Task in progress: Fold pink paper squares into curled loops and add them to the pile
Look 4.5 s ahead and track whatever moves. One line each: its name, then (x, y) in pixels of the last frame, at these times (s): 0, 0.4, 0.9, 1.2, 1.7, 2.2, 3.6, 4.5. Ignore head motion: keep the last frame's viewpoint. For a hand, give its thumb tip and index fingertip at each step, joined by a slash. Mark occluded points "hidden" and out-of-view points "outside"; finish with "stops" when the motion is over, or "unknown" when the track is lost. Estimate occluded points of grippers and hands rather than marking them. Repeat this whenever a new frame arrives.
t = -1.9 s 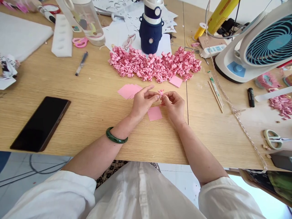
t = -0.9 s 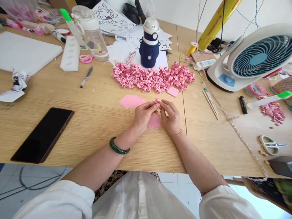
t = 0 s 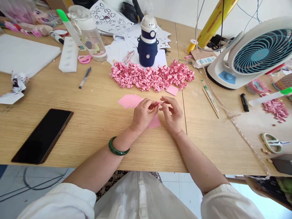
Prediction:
curled pink paper flower: (158, 103) (159, 102) (157, 100) (132, 85) (129, 75) hidden hidden hidden
left hand: (158, 105)/(157, 107) (159, 104)/(156, 104) (157, 102)/(156, 103) (136, 88)/(135, 88) (132, 76)/(133, 79) (129, 78)/(134, 75) (137, 78)/(140, 80) (135, 83)/(140, 82)
right hand: (162, 104)/(160, 99) (161, 105)/(159, 100) (167, 104)/(163, 102) (167, 105)/(161, 104) stops

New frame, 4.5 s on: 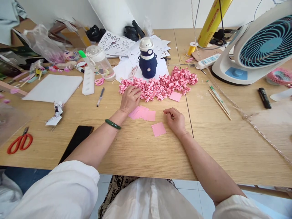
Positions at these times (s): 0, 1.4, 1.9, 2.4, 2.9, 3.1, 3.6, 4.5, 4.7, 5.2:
pink paper square with slits: (158, 129) (159, 129) (161, 118) (162, 121) (161, 119) (162, 121) (163, 122) (165, 122) (164, 121) (164, 125)
left hand: (140, 95)/(144, 94) (148, 120)/(153, 118) (163, 116)/(162, 112) (163, 120)/(162, 115) (159, 118)/(159, 116) (160, 119)/(160, 117) (159, 116)/(160, 119) (161, 119)/(161, 120) stops
right hand: (169, 113)/(164, 113) (161, 126)/(160, 127) (164, 117)/(161, 112) (162, 119)/(162, 112) (166, 113)/(164, 114) (164, 115)/(166, 118) (161, 118)/(163, 119) (161, 118)/(164, 119) (162, 116)/(163, 113) (160, 120)/(162, 120)

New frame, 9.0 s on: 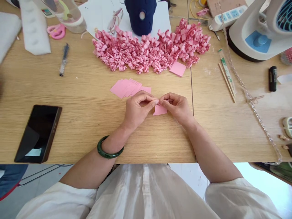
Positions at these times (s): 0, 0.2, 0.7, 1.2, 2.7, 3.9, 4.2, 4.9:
pink paper square with slits: (160, 108) (159, 107) (160, 108) (161, 109) (162, 108) (165, 103) (162, 104) (159, 102)
left hand: (159, 101)/(158, 102) (158, 98)/(158, 100) (158, 99)/(158, 99) (160, 101)/(159, 101) (157, 102)/(158, 102) (160, 101)/(165, 94) (160, 99)/(164, 97) (157, 99)/(157, 101)
right hand: (158, 101)/(160, 102) (159, 100)/(161, 102) (158, 99)/(160, 101) (158, 101)/(161, 102) (158, 103)/(160, 105) (165, 96)/(167, 98) (163, 99)/(163, 100) (158, 101)/(158, 102)

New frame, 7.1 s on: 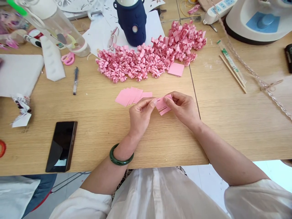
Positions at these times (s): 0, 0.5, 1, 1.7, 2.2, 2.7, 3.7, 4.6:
pink paper square with slits: (163, 105) (163, 107) (163, 107) (165, 107) (161, 110) (161, 111) (163, 108) (163, 108)
left hand: (157, 100)/(159, 100) (157, 101)/(159, 100) (158, 103)/(156, 103) (159, 101)/(161, 100) (161, 104)/(156, 105) (159, 101)/(158, 102) (158, 102)/(158, 103) (158, 102)/(157, 100)
right hand: (162, 97)/(162, 102) (162, 96)/(162, 103) (159, 101)/(159, 102) (159, 100)/(162, 102) (159, 101)/(161, 105) (158, 102)/(161, 105) (161, 100)/(163, 102) (162, 99)/(163, 101)

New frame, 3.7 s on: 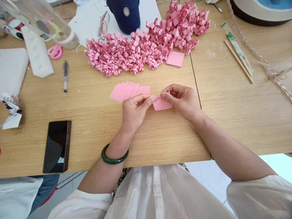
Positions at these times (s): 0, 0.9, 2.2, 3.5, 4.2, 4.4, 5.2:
left hand: (157, 97)/(156, 98) (157, 97)/(155, 95) (156, 99)/(158, 98) (157, 97)/(161, 94) (154, 98)/(155, 100) (153, 99)/(157, 100) (155, 96)/(159, 94)
right hand: (159, 94)/(162, 96) (160, 93)/(162, 96) (158, 98)/(159, 100) (161, 95)/(161, 97) (156, 99)/(156, 99) (156, 99)/(157, 100) (159, 96)/(159, 98)

